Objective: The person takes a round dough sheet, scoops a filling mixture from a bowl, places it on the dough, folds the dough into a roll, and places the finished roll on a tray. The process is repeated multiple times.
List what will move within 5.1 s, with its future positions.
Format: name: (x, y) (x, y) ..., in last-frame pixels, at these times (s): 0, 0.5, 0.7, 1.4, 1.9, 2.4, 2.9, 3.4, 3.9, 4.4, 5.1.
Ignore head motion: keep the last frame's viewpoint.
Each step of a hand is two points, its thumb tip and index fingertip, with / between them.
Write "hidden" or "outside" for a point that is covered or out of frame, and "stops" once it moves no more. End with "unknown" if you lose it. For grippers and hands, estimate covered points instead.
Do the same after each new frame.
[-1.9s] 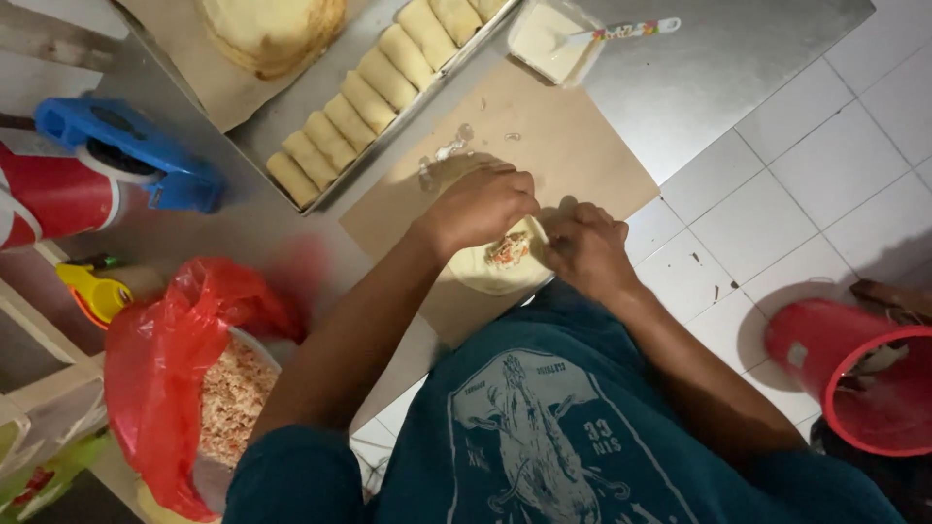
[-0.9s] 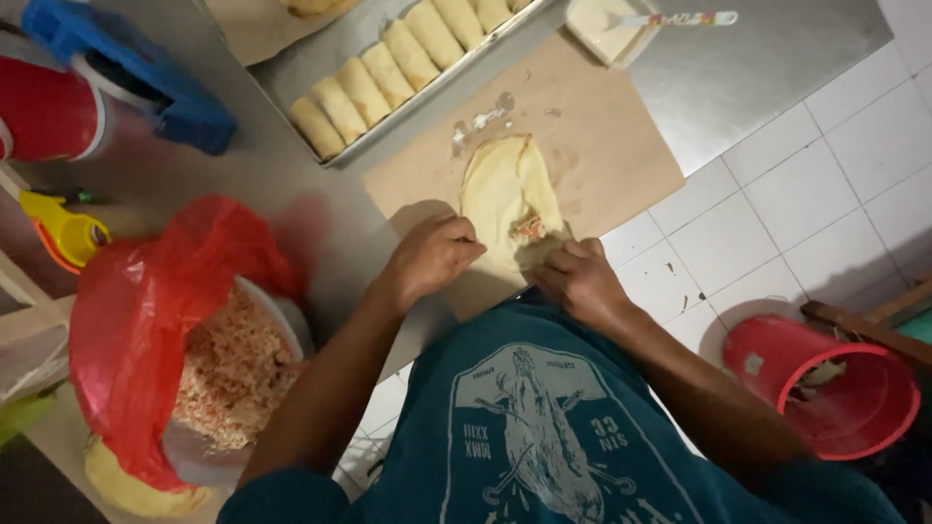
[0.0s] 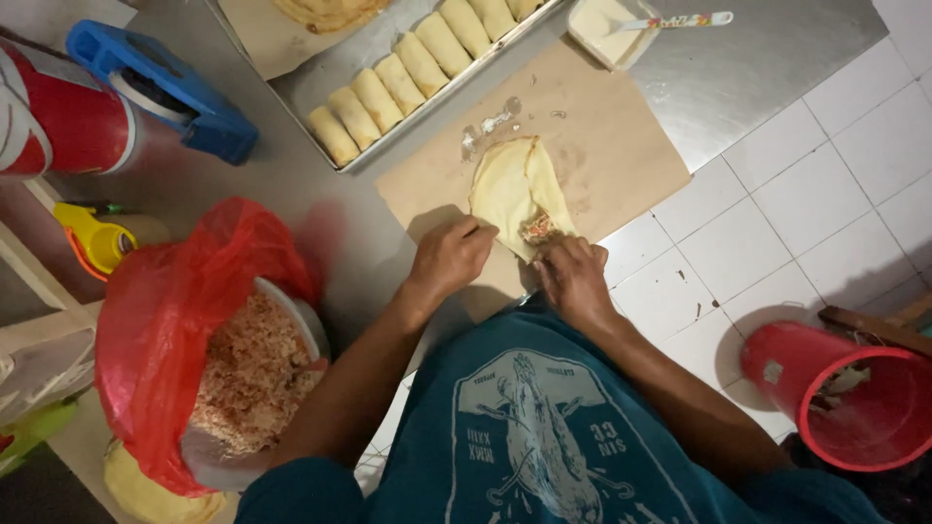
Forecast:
left hand: (491, 237)/(496, 232) (491, 240)/(500, 229) (488, 233)/(494, 223) (529, 202)/(533, 195) (480, 186)/(492, 168) (485, 169)/(500, 146) (478, 222)/(483, 193) (506, 206)/(497, 168) (505, 235)/(513, 210) (575, 274)/(540, 237) (433, 299)/(404, 285)
right hand: (533, 265)/(539, 261) (537, 257)/(541, 257) (537, 258)/(541, 256) (568, 242)/(572, 244) (599, 223)/(603, 222) (526, 192)/(543, 187) (538, 198)/(545, 188) (553, 186)/(560, 184) (581, 238)/(583, 231) (612, 209)/(603, 200) (623, 35)/(592, 47)

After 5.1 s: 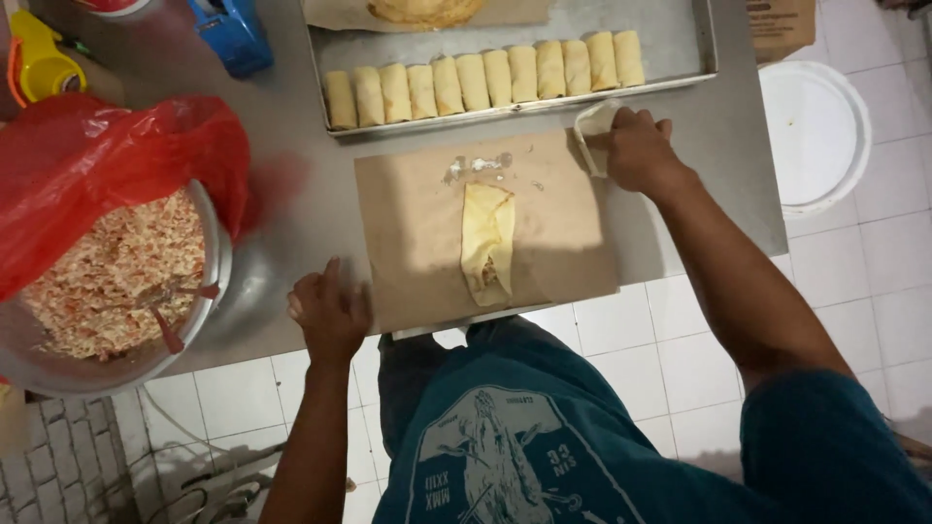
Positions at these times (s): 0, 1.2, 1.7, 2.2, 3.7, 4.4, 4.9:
left hand: (360, 286)/(340, 260) (361, 284)/(342, 267) (359, 284)/(341, 267) (359, 285)/(343, 269) (382, 293)/(342, 263) (382, 290)/(349, 268) (415, 326)/(410, 312)
right hand: (616, 151)/(591, 148) (578, 221)/(566, 186) (552, 181)/(508, 174) (526, 170)/(480, 175) (583, 234)/(591, 193) (502, 215)/(477, 188) (516, 214)/(497, 191)

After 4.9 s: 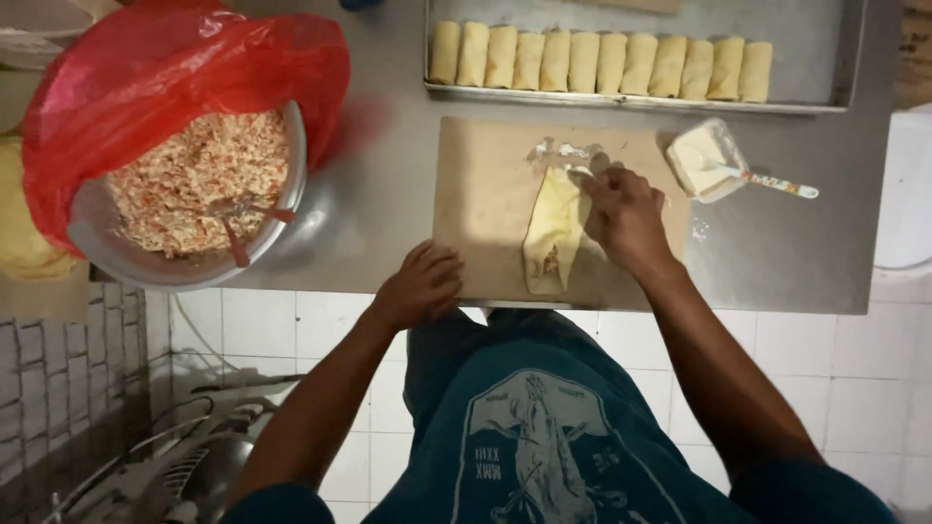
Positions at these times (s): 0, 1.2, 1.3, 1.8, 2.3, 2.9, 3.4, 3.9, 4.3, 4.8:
left hand: (461, 299)/(461, 285) (466, 275)/(463, 256) (473, 276)/(466, 256) (473, 272)/(464, 255) (473, 272)/(465, 255) (534, 291)/(531, 291) (543, 285)/(540, 279) (536, 230)/(537, 228) (538, 228)/(536, 227) (548, 253)/(566, 230)
right hand: (595, 211)/(582, 183) (593, 188)/(595, 162) (592, 193)/(591, 174) (577, 168)/(578, 169) (576, 187)/(563, 162) (577, 292)/(577, 294) (559, 289)/(565, 283) (579, 245)/(585, 224) (542, 261)/(548, 250) (548, 254)/(563, 227)

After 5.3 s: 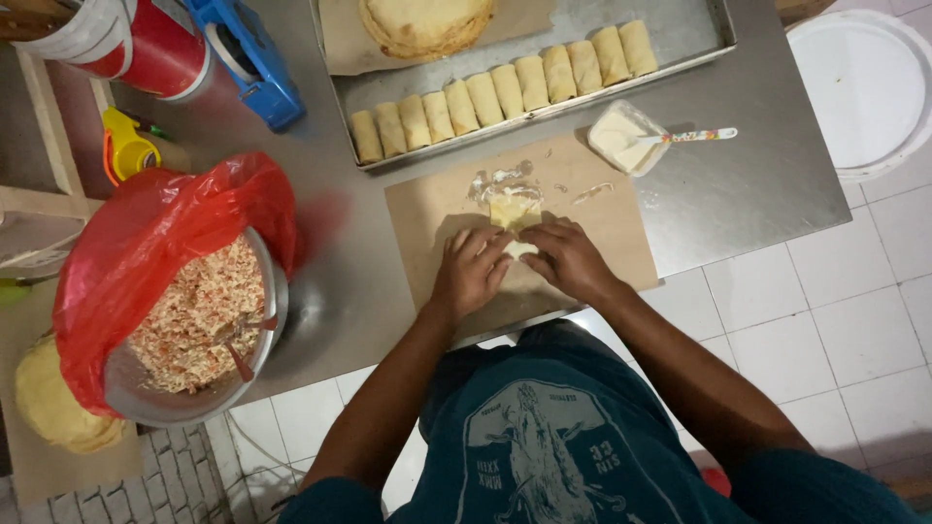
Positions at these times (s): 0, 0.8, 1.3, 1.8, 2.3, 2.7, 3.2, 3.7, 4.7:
filled dough sheet roll: (517, 239) (513, 232) (512, 222) (509, 214) (505, 197) (517, 177) (634, 26) (662, 37) (667, 36)
left hand: (508, 259)/(514, 239) (507, 247)/(511, 223) (505, 242)/(505, 209) (503, 232)/(510, 200) (502, 226)/(495, 176) (476, 258)/(462, 227) (471, 260)/(457, 231) (472, 262)/(458, 232) (423, 340)/(429, 350)
right hand: (522, 256)/(515, 239) (517, 249)/(515, 221) (524, 236)/(520, 215) (522, 224)/(519, 206) (515, 210)/(506, 181) (513, 176)/(513, 160) (640, 18)/(650, 14) (664, 34)/(675, 25) (655, 271)/(635, 259)

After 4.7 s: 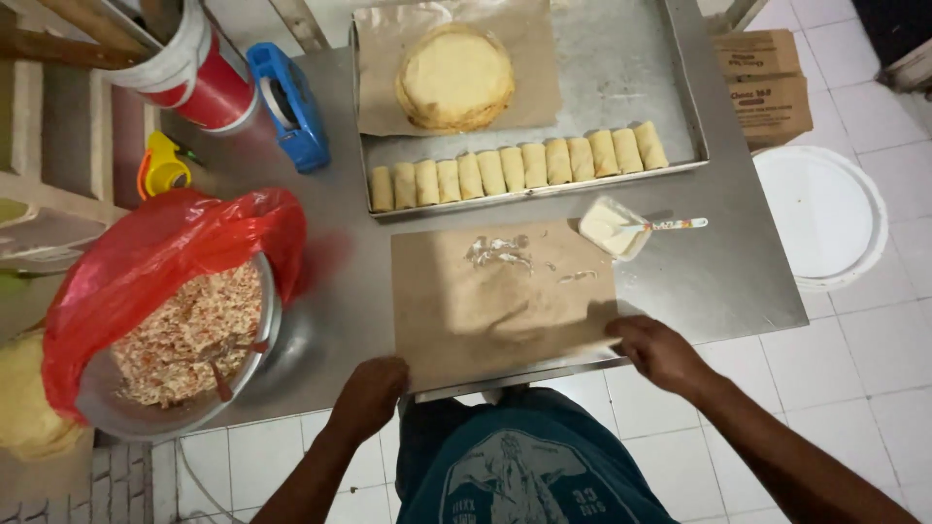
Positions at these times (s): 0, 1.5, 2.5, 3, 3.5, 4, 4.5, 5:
brown paper work sheet: (505, 303) (521, 292) (507, 305) (508, 306) (503, 293) stops
left hand: (398, 384)/(403, 394) (445, 333)/(447, 323) (448, 370)/(437, 350) (491, 360)/(469, 307) (258, 367)/(272, 338) (228, 384)/(238, 382) (152, 310)/(159, 303) (384, 128)/(384, 118)
right hand: (624, 346)/(607, 333) (599, 410)/(588, 405) (603, 404)/(625, 391) (522, 347)/(522, 286) (398, 320)/(384, 292) (262, 338)/(273, 339) (301, 272)/(294, 249) (448, 129)/(448, 120)

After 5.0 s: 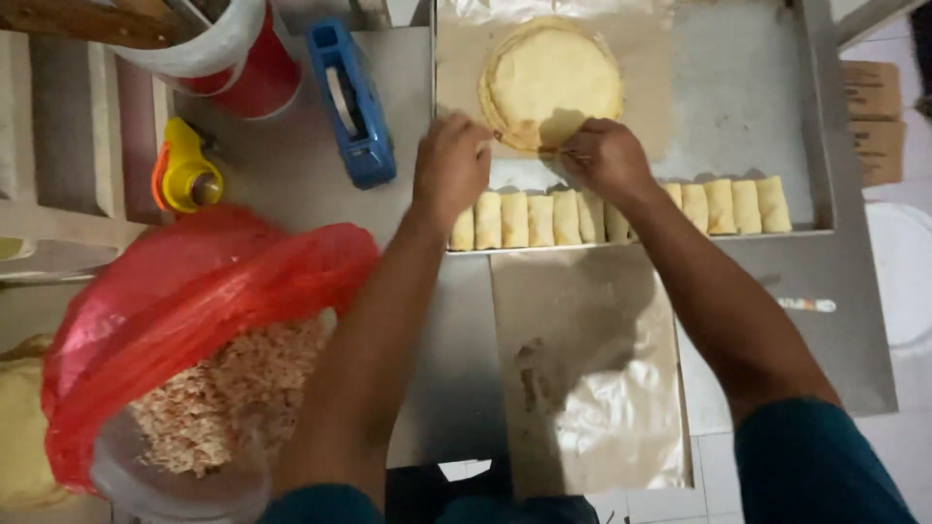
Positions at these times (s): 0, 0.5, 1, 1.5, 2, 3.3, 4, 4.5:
round dough sheet: (555, 83) (559, 80) (559, 76) (560, 81) (555, 82) (548, 66) (552, 9) outside
left hand: (487, 151)/(488, 139) (494, 163)/(500, 152) (526, 128)/(531, 120) (541, 144)/(545, 121) (546, 127)/(544, 119) (520, 75)/(518, 67) outside outside
right hand: (560, 158)/(562, 148) (547, 147)/(550, 136) (558, 118)/(558, 109) (559, 132)/(557, 119) (576, 128)/(573, 116) (560, 46)/(550, 40) outside outside

